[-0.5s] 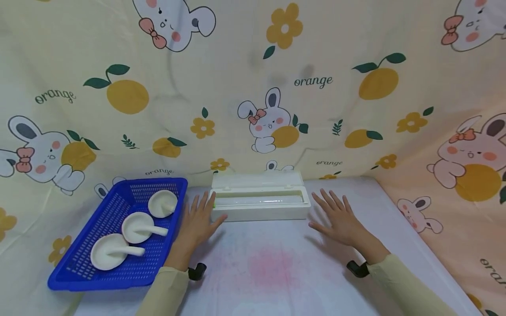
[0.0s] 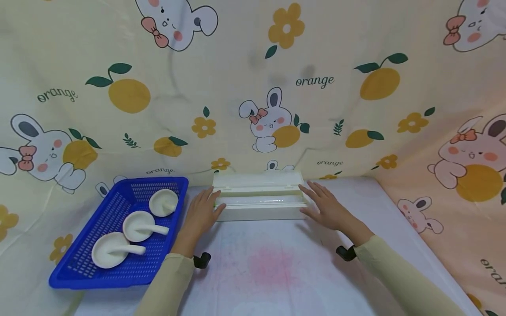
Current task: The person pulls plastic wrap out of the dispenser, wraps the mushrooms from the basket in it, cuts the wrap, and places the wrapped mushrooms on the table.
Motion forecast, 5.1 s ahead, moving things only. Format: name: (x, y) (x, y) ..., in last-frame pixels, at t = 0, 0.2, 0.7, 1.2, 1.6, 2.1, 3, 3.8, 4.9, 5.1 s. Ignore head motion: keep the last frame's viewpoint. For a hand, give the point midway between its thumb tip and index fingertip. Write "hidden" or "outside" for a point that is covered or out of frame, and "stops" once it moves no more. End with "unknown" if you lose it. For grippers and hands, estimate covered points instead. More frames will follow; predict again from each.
clear plastic wrap: (261, 200) (261, 200) (260, 200) (258, 199) (258, 198) (257, 195) (258, 189) (259, 182) (258, 172) (258, 170)
left hand: (227, 198) (227, 199) (227, 201) (227, 201) (225, 196) (225, 193) (223, 180) (221, 167) (218, 144) (216, 140)
right hand: (305, 198) (301, 197) (300, 198) (297, 201) (298, 198) (297, 191) (301, 178) (304, 166) (310, 145) (311, 141)

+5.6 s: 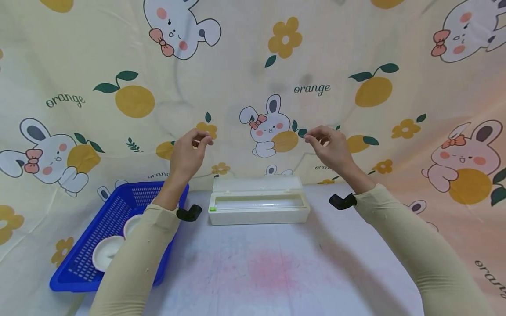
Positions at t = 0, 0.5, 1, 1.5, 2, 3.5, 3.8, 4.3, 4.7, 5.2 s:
clear plastic wrap: (258, 170) (259, 169) (261, 172) (262, 186) (265, 202) (266, 250) (265, 253) (265, 255) stops
left hand: (215, 138) (215, 132) (215, 138) (215, 164) (219, 201) (234, 273) (231, 275) (233, 281) stops
right hand: (310, 137) (313, 133) (317, 142) (323, 168) (327, 202) (315, 272) (313, 276) (313, 280) (310, 279) (307, 282)

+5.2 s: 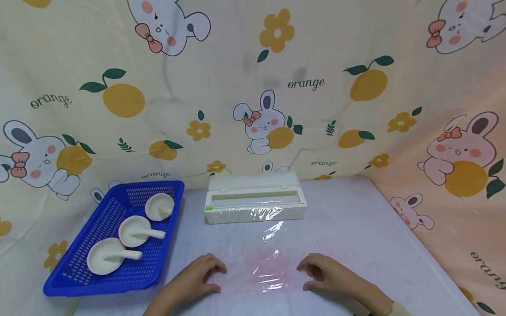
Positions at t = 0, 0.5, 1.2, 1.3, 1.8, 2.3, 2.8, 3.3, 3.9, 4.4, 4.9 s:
red-capped toy mushroom: (160, 206) (160, 206) (160, 206) (160, 206) (160, 206) (160, 206) (160, 206) (160, 208) (160, 208) (155, 206) (152, 193)
left hand: (230, 281) (229, 278) (224, 254) (220, 247) (184, 210) (163, 195) (155, 197) (151, 203) (151, 205) (144, 199) (140, 186)

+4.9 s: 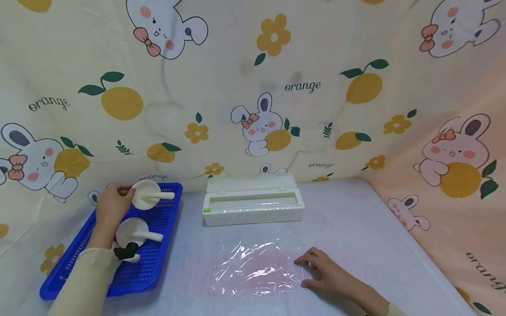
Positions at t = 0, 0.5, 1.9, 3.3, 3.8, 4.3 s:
red-capped toy mushroom: (149, 195) (170, 192) (236, 236) (255, 250) stops
left hand: (138, 189) (159, 186) (229, 225) (253, 239) (252, 239) (244, 239)
right hand: (302, 274) (302, 274) (302, 274) (301, 273) (302, 280) (307, 284)

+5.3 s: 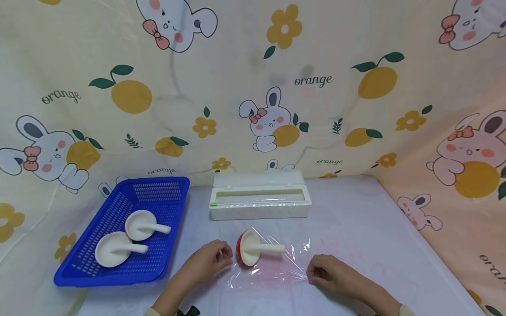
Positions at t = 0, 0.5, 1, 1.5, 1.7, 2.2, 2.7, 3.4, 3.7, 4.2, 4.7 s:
clear plastic wrap: (267, 257) (267, 257) (267, 252) (267, 245) (267, 242) (267, 237) (270, 235) (270, 235) (270, 236) (267, 235) (265, 234)
red-capped toy mushroom: (255, 248) (255, 248) (255, 248) (255, 245) (255, 243) (254, 238) (255, 236) (258, 238) (259, 239) (259, 239) (257, 235)
left hand: (237, 260) (232, 290) (230, 274) (231, 257) (231, 250) (234, 232) (245, 225) (255, 224) (258, 224) (256, 224) (252, 230)
right hand: (313, 279) (313, 279) (314, 277) (316, 270) (316, 264) (313, 254) (313, 247) (305, 227) (298, 226) (289, 233) (286, 239)

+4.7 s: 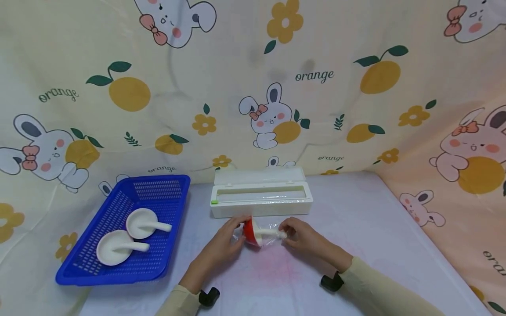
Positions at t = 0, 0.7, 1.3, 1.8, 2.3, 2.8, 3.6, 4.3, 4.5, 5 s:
clear plastic wrap: (266, 232) (267, 230) (268, 222) (266, 209) (264, 194) (265, 184) (266, 177) (266, 172) (266, 172) (268, 183)
red-capped toy mushroom: (259, 233) (259, 230) (261, 223) (259, 209) (256, 191) (256, 178) (257, 168) (256, 162) (257, 161) (257, 176)
left hand: (253, 228) (257, 229) (258, 221) (256, 206) (251, 188) (251, 174) (251, 164) (250, 159) (250, 158) (251, 173)
right hand: (287, 236) (285, 235) (290, 226) (293, 213) (290, 195) (291, 182) (292, 172) (293, 166) (294, 165) (296, 181)

